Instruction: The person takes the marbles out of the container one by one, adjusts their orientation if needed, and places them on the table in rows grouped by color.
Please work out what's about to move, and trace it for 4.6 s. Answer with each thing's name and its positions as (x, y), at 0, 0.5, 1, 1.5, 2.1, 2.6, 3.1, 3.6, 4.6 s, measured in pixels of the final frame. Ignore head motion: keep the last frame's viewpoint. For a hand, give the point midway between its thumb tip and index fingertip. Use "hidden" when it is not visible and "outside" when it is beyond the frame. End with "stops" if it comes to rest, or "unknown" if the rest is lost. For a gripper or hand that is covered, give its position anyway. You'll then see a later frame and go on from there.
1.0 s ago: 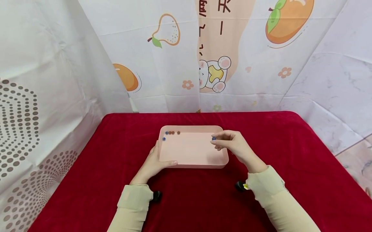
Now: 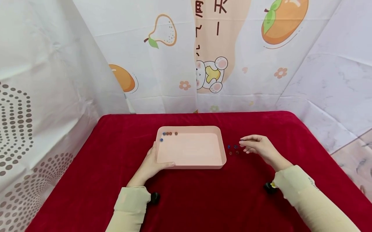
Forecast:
right hand: (240, 143) (243, 146) (241, 147) (240, 147) (241, 145) (241, 141) (230, 139) (218, 143) (201, 145)

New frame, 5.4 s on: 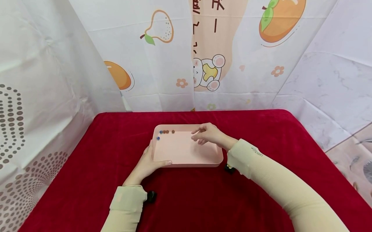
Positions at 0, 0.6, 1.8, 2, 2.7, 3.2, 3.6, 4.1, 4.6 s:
right hand: (190, 137) (185, 135) (176, 132) (174, 132) (168, 130) (169, 131) (170, 130) (169, 133) (170, 136)

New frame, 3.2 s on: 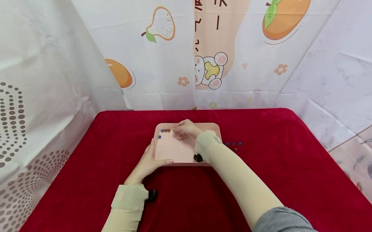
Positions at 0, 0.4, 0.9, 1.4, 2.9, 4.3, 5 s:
amber glass marble: (174, 131) (174, 131) (174, 131) (175, 132) (178, 128) (190, 132) (205, 138)
right hand: (171, 130) (171, 128) (171, 132) (171, 135) (174, 131) (187, 134) (202, 141)

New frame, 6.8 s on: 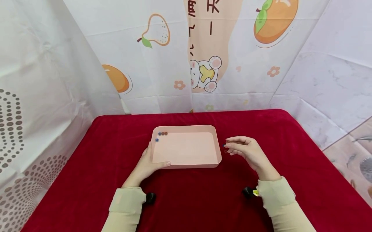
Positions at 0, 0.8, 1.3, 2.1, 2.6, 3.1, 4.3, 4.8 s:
amber glass marble: (228, 142) (238, 143) (240, 147) (240, 149) (239, 150) (239, 151) (239, 151) hidden
right hand: (227, 144) (237, 144) (238, 148) (240, 150) (239, 151) (240, 150) (238, 139) (236, 139)

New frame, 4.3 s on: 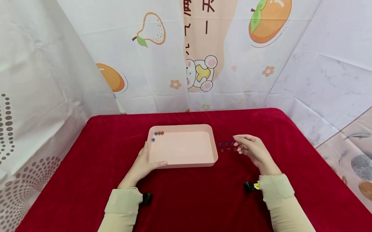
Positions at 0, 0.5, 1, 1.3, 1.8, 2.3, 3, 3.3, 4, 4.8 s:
right hand: (234, 138) (232, 138) (227, 139) (224, 141) (218, 145) (214, 147) (204, 141) (200, 138) (186, 135) (178, 131)

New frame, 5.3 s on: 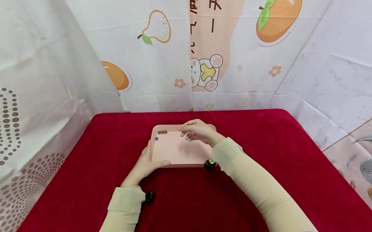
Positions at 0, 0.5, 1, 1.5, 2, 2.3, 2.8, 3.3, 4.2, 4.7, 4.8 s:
amber glass marble: (166, 132) (166, 132) (166, 132) (166, 132) (165, 132) (166, 132) (166, 132) (167, 132) (173, 133) stops
right hand: (177, 131) (170, 131) (165, 130) (162, 131) (161, 133) (161, 133) (163, 133) (164, 133) (170, 133) (170, 136) (170, 136)

